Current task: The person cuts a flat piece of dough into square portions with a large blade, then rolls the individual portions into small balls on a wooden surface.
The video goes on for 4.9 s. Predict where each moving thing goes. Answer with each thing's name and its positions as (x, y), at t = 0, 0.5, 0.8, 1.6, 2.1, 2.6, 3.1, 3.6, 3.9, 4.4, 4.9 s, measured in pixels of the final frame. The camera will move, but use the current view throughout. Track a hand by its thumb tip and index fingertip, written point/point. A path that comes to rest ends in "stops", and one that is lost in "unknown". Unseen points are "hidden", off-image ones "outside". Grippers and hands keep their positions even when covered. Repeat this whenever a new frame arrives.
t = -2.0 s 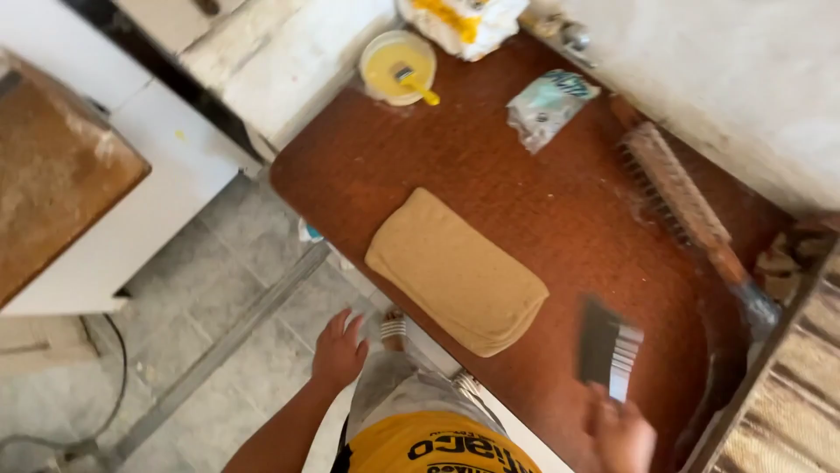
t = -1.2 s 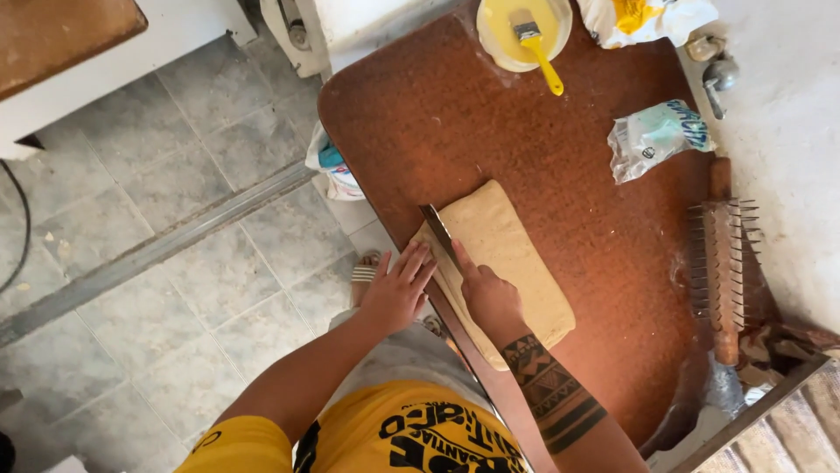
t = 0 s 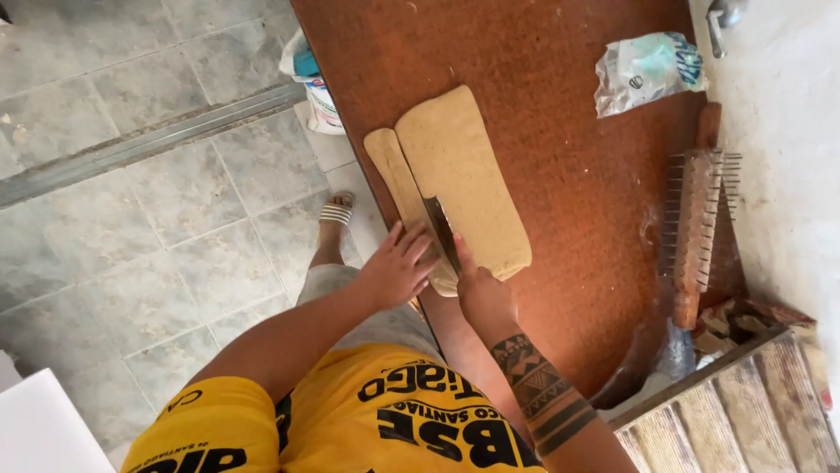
metal cleaver: (441, 230) (472, 303) (482, 287) (418, 103) (449, 174) (477, 246) (502, 311) (461, 139) (450, 98) (462, 129) (495, 213)
left hand: (425, 285)/(438, 259) (424, 287)/(436, 263) (425, 248)/(428, 215) (427, 184)/(421, 141) (435, 182)/(423, 139) (461, 273)/(453, 218) (461, 272)/(452, 218) (446, 173)/(438, 126) (448, 174)/(443, 129) (448, 177)/(449, 134) (450, 174)/(452, 132)
right hand: (465, 280)/(461, 239) (489, 352)/(492, 318) (495, 334)/(504, 304) (437, 159)/(435, 109) (470, 224)/(469, 181) (497, 294)/(494, 255) (517, 360)/(520, 329) (480, 190)/(481, 148) (468, 147)/(468, 100) (481, 181)/(481, 133) (515, 261)/(514, 221)

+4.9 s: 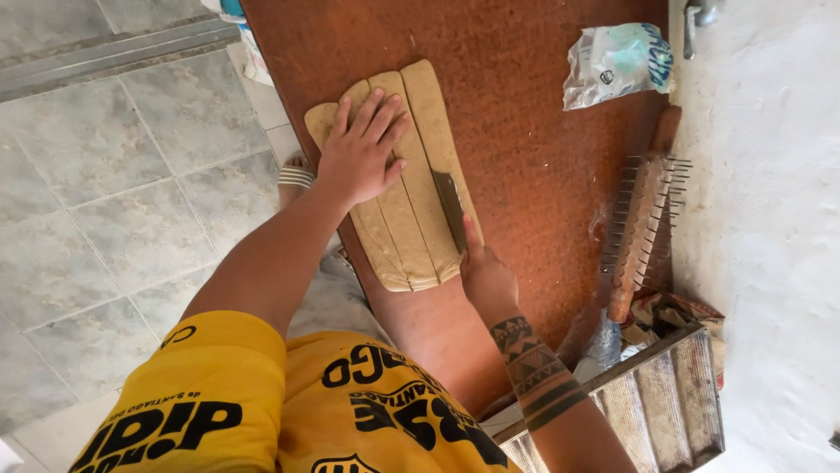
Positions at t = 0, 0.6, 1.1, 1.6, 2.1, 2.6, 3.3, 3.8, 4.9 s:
metal cleaver: (450, 208) (461, 269) (500, 312) (496, 323) (471, 333) (462, 346) (412, 101) (426, 68) (358, 124)
left hand: (404, 163)/(407, 116) (285, 230)/(287, 196) (203, 270)/(188, 255) (237, 200)/(236, 188) (308, 92)/(308, 87) (307, 106)/(320, 68) (309, 105)/(362, 80) (310, 96)/(360, 74) (312, 97)/(358, 82)
right hand: (467, 259)/(469, 218) (472, 319)/(477, 287) (467, 353)/(493, 330) (448, 346)/(483, 332) (423, 332)/(450, 345) (421, 345)/(434, 353) (359, 125)/(414, 129) (378, 81)/(434, 84) (286, 144)/(354, 140)

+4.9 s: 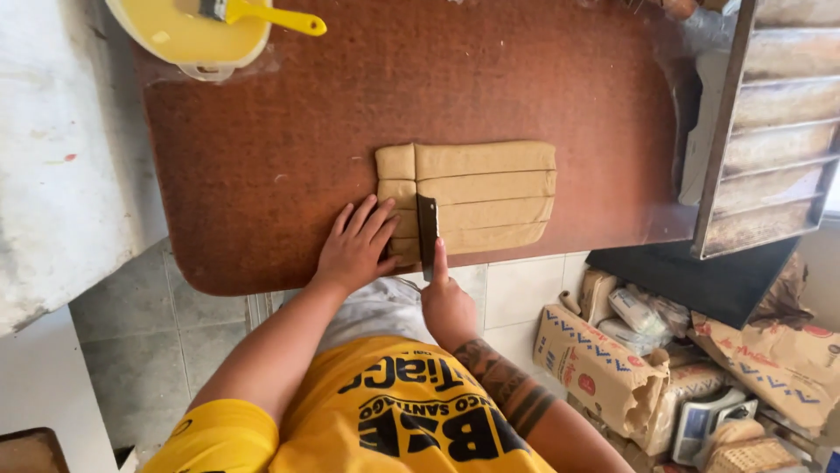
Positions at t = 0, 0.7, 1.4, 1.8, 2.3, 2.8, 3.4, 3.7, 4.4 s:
metal cleaver: (428, 231) (470, 227) (466, 172) (468, 202) (468, 221) (518, 220) (505, 161) (508, 200) (537, 233)
left hand: (397, 257)/(396, 219) (435, 258)/(439, 219) (431, 251)/(441, 212) (427, 253)/(441, 210) (428, 253)/(442, 211) (470, 250)/(476, 200) (477, 250)/(482, 204) (477, 249)/(480, 203) (483, 248)/(485, 204)
right hand: (430, 291)/(441, 241) (463, 280)/(479, 237) (463, 228)/(475, 180) (466, 255)/(480, 210) (466, 277)/(481, 236) (506, 269)/(526, 226) (494, 215)/(509, 167) (503, 251)/(517, 204) (524, 283)/(541, 247)

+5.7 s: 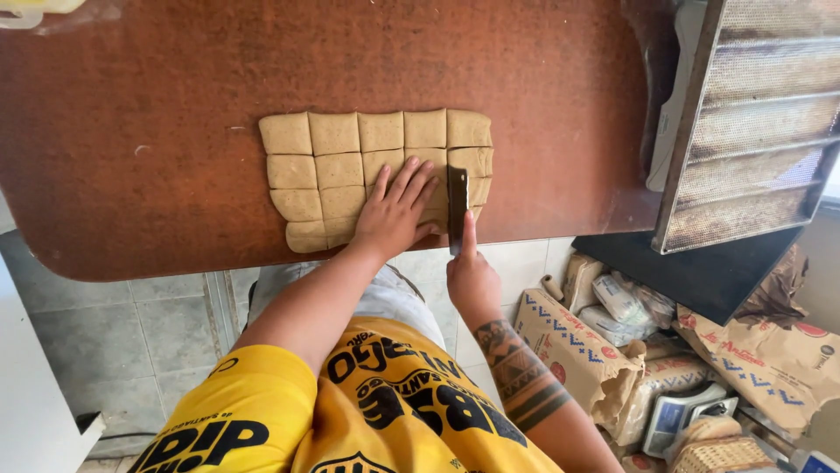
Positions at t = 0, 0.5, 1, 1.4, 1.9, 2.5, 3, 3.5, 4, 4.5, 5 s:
metal cleaver: (458, 206) (457, 203) (549, 167) (557, 160) stops
small dough portion: (285, 134) (285, 134) (285, 134) (288, 129) (192, 149) (137, 213) (153, 196) (119, 204) (75, 196) (69, 184) (63, 171)
small dough portion: (335, 133) (335, 133) (335, 133) (335, 133) (335, 133) (322, 134) (361, 134) (270, 131) (237, 122) (222, 122) (245, 78)
left hand: (436, 229)/(437, 179) (434, 230)/(433, 187) (281, 180)/(261, 157) (296, 151)/(291, 103) (210, 149)/(201, 128) (147, 206)/(136, 189) (147, 186)/(144, 162) (101, 192)/(89, 183) (119, 198)/(106, 194) (137, 185)/(122, 184) (97, 173)/(78, 159)
right hand: (457, 261)/(472, 214) (456, 254)/(477, 211) (540, 214)/(553, 190) (530, 219)/(551, 200) (435, 218)/(444, 198) (319, 151)/(333, 128) (357, 133)/(368, 108) (263, 125)/(276, 106) (239, 141)/(249, 123) (202, 162)/(224, 113) (247, 76)/(274, 59)

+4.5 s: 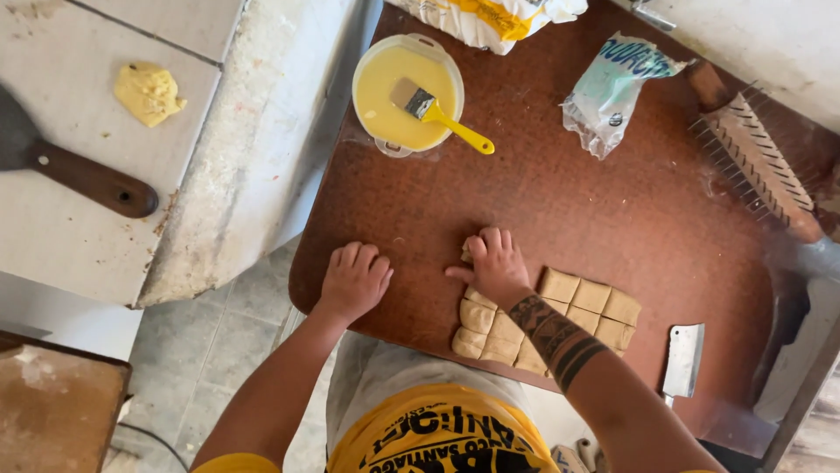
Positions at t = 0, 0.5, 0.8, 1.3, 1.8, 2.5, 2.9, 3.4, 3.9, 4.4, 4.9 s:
plastic tub of melted butter with yellow brush: (408, 93) (408, 93) (408, 93) (408, 93) (408, 93) (408, 93) (408, 93) (406, 95) (414, 116) (253, 24) outside
small dough portion: (370, 263) (369, 252) (375, 252) hidden hidden hidden hidden hidden hidden (370, 192) (370, 192)
small dough portion: (470, 251) (496, 227) (511, 213) hidden hidden (516, 187) hidden hidden hidden hidden hidden
left hand: (388, 270)/(381, 267) (388, 261)/(376, 246) (384, 267)/(383, 260) (385, 277)/(372, 281) (390, 273)/(382, 264) (400, 182)/(384, 191) (390, 191)/(370, 206) (394, 119)/(363, 129) (376, 137)/(366, 118) (148, 67)/(166, 78) (73, 8)/(105, 26)
right hand: (444, 272)/(476, 246) (485, 219)/(512, 217) (503, 221)/(513, 205) (481, 248)/(500, 251) (494, 256)/(506, 251) (500, 182)/(517, 186) (507, 182)/(529, 180) (494, 184)/(511, 182) stops

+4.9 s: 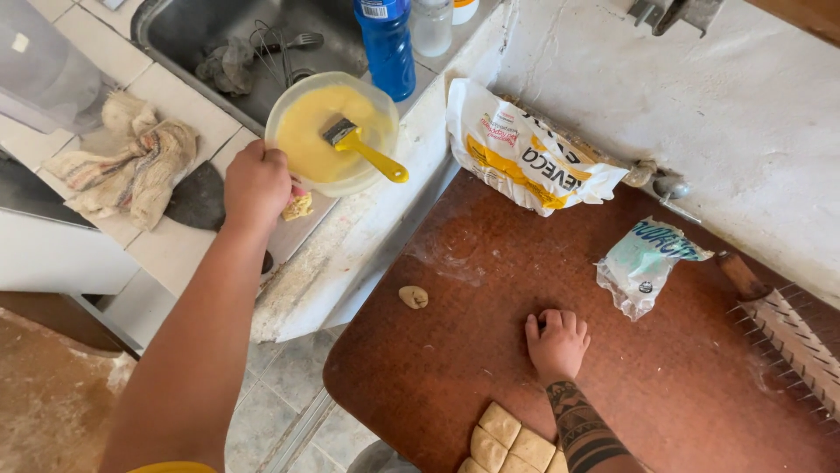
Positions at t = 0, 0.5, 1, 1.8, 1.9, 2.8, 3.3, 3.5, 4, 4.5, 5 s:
plastic tub of melted butter with yellow brush: (332, 134) (322, 155) stops
small dough portion: (413, 297) (413, 297) hidden hidden hidden hidden hidden hidden (433, 308) stops
left hand: (275, 152)/(286, 162) (272, 168)/(253, 143) (425, 312)/(414, 309) (436, 307)/(428, 304) stops
right hand: (530, 320)/(544, 321) (530, 326)/(541, 326) (528, 353)/(550, 349) (491, 362)/(512, 358) (526, 350)/(545, 356) (555, 348)/(573, 348) (555, 315)/(574, 324) (515, 363)/(524, 360) (532, 370)/(545, 366) (527, 344)/(550, 338) (519, 303)/(535, 306)

